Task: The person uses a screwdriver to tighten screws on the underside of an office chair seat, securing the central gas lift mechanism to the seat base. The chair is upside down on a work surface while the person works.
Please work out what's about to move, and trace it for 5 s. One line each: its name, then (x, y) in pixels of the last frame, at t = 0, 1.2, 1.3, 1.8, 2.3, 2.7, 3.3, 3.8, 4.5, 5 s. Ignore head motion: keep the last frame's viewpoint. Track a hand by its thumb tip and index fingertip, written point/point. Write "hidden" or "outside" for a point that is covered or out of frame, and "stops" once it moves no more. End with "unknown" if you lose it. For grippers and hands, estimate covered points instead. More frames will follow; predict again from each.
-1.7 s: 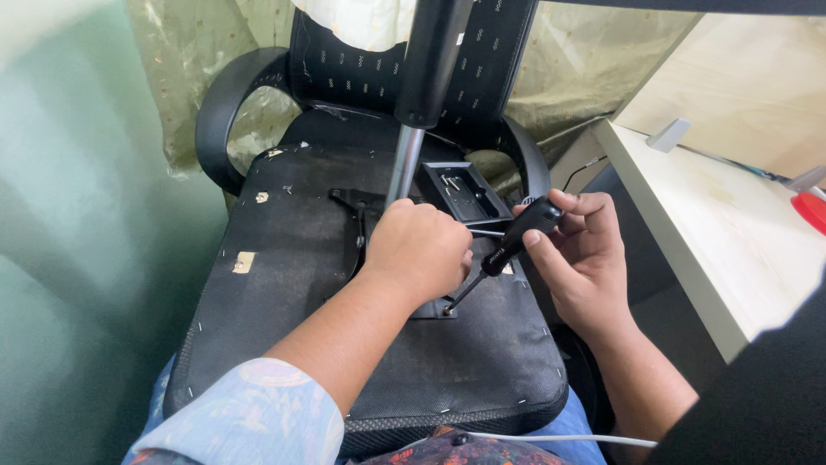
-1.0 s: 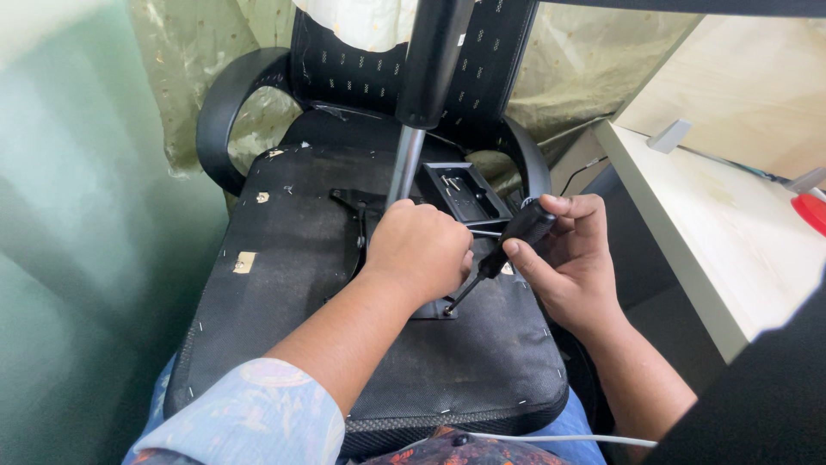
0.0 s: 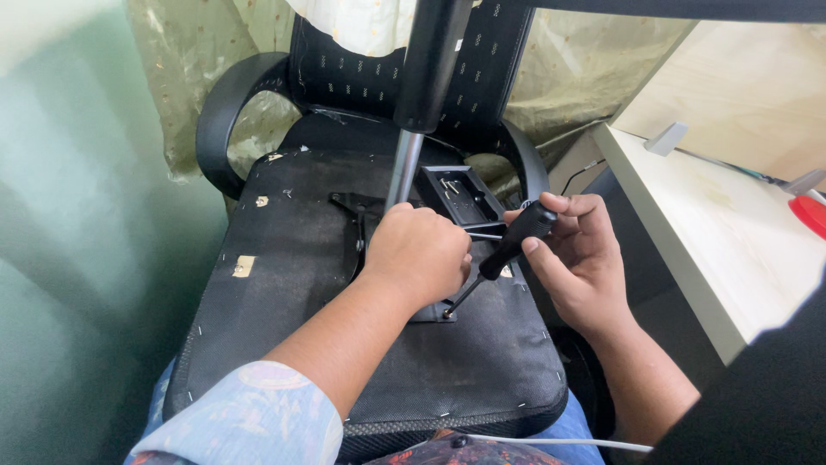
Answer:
right hand: (530, 245)/(545, 209) (531, 247)/(553, 217) (526, 250)/(549, 219) (538, 242)/(558, 216) (553, 241)/(568, 216) (558, 238)/(574, 220) (551, 246)/(571, 222) (545, 248)/(573, 223) (544, 245)/(564, 219) (542, 252)/(558, 226)

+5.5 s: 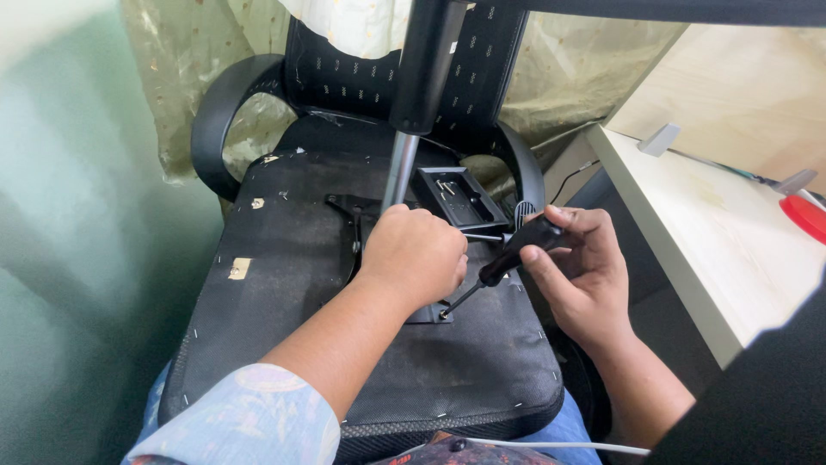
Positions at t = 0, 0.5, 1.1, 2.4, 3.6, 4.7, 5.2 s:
right hand: (529, 252)/(550, 217) (518, 253)/(547, 221) (518, 254)/(546, 221) (537, 251)/(548, 224) (527, 251)/(550, 226) (510, 248)/(545, 233) (514, 248)/(540, 225)

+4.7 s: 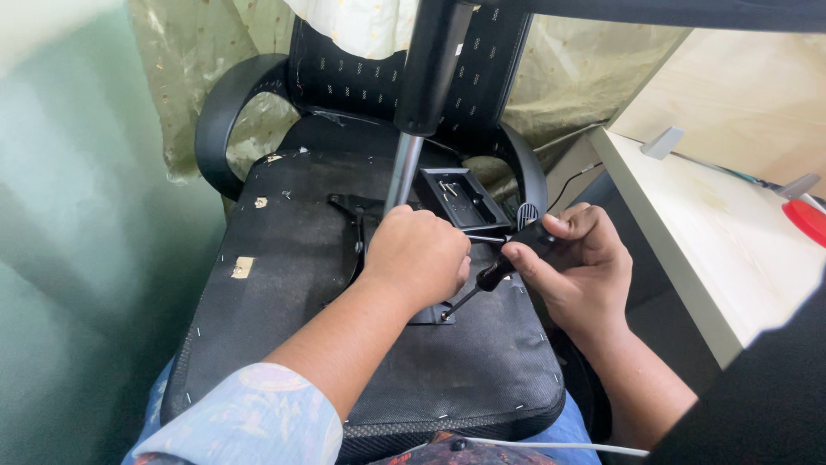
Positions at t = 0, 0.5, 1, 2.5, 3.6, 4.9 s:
black-handled screwdriver: (502, 266) (500, 264) (497, 262) (502, 257) (517, 256) (488, 230)
left hand: (463, 263)/(446, 267) (462, 264)/(446, 271) (461, 264)/(444, 270) (463, 265)/(446, 267) (464, 265)/(447, 268) (432, 315)/(426, 315)
right hand: (514, 247)/(549, 232) (518, 247)/(544, 224) (522, 252)/(539, 225) (523, 236)/(549, 215) (542, 230)/(572, 206) (503, 218)/(531, 196)

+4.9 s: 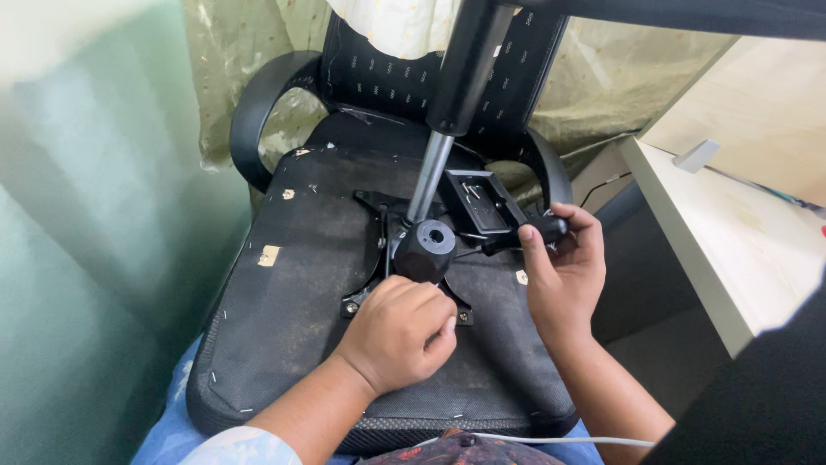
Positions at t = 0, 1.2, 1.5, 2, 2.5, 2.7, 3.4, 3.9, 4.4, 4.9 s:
black-handled screwdriver: (508, 240) (444, 325) (442, 323) (448, 317) (447, 310) (403, 266) (378, 251) stops
left hand: (449, 322)/(443, 322) (454, 347)/(453, 322) (448, 340)/(457, 316) (462, 349)/(459, 317) (446, 361)/(474, 352) (415, 309)/(431, 298) (411, 294)/(395, 274) (408, 290)/(394, 259) (419, 290)/(392, 259) (417, 291)/(392, 257)
right hand: (524, 229)/(554, 208) (479, 269)/(495, 251) (504, 187)/(501, 169) (476, 207)/(470, 200) (480, 195)/(470, 189) (477, 180)/(470, 174) (379, 181)/(376, 171) (380, 190)/(380, 182) (370, 193)/(368, 181) (368, 194)/(364, 183)

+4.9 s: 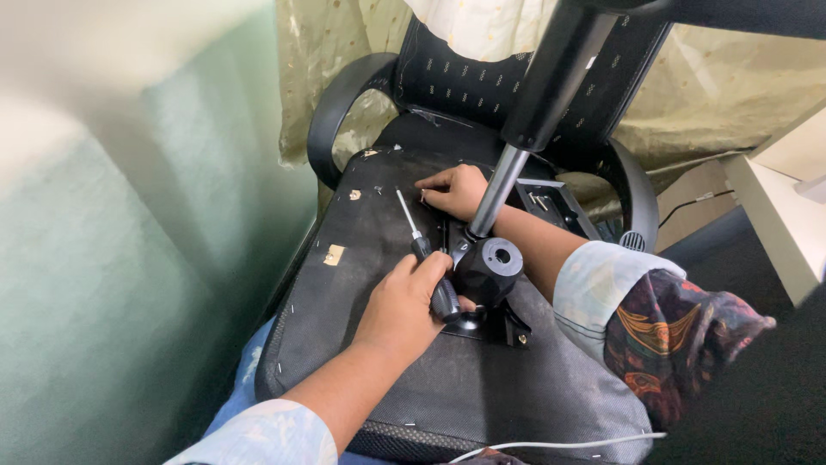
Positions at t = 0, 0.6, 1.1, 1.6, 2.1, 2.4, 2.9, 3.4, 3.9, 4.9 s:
black-handled screwdriver: (427, 256) (427, 255) (425, 253) (417, 246) (382, 184) (419, 101) (455, 108) (451, 113) (447, 112) (426, 117)
left hand: (471, 303)/(447, 266) (474, 304)/(448, 267) (450, 306)/(446, 260) (421, 289)/(427, 240) (425, 261)/(362, 203) (441, 283)/(432, 250) (440, 283)/(433, 255) (435, 292)/(428, 276) stops
right hand: (424, 196)/(420, 185) (422, 193)/(420, 185) (447, 169)/(446, 157) (485, 209)/(494, 203) (395, 194)/(385, 157) (416, 86)/(431, 52) (455, 72)/(474, 36) (456, 71)/(476, 40) (446, 73)/(461, 43) (421, 92)/(434, 61)

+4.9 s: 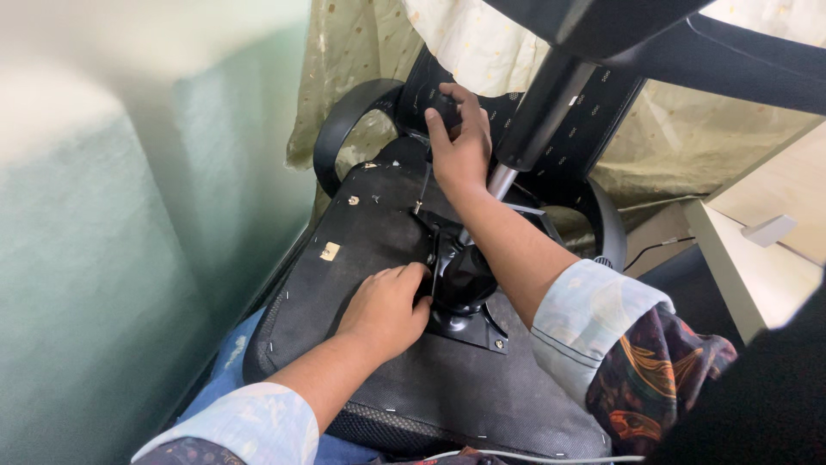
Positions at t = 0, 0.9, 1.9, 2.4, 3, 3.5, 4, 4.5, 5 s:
left hand: (425, 300)/(420, 285) (425, 302)/(421, 289) (427, 303)/(423, 290) (427, 303)/(424, 288) (426, 302)/(422, 289) (409, 300)/(418, 279) (399, 310)/(420, 293) stops
right hand: (432, 119)/(447, 94) (440, 117)/(460, 93) (447, 116)/(461, 89) (453, 115)/(464, 91) (441, 118)/(458, 95) (447, 115)/(459, 90) (456, 121)/(467, 90) stops

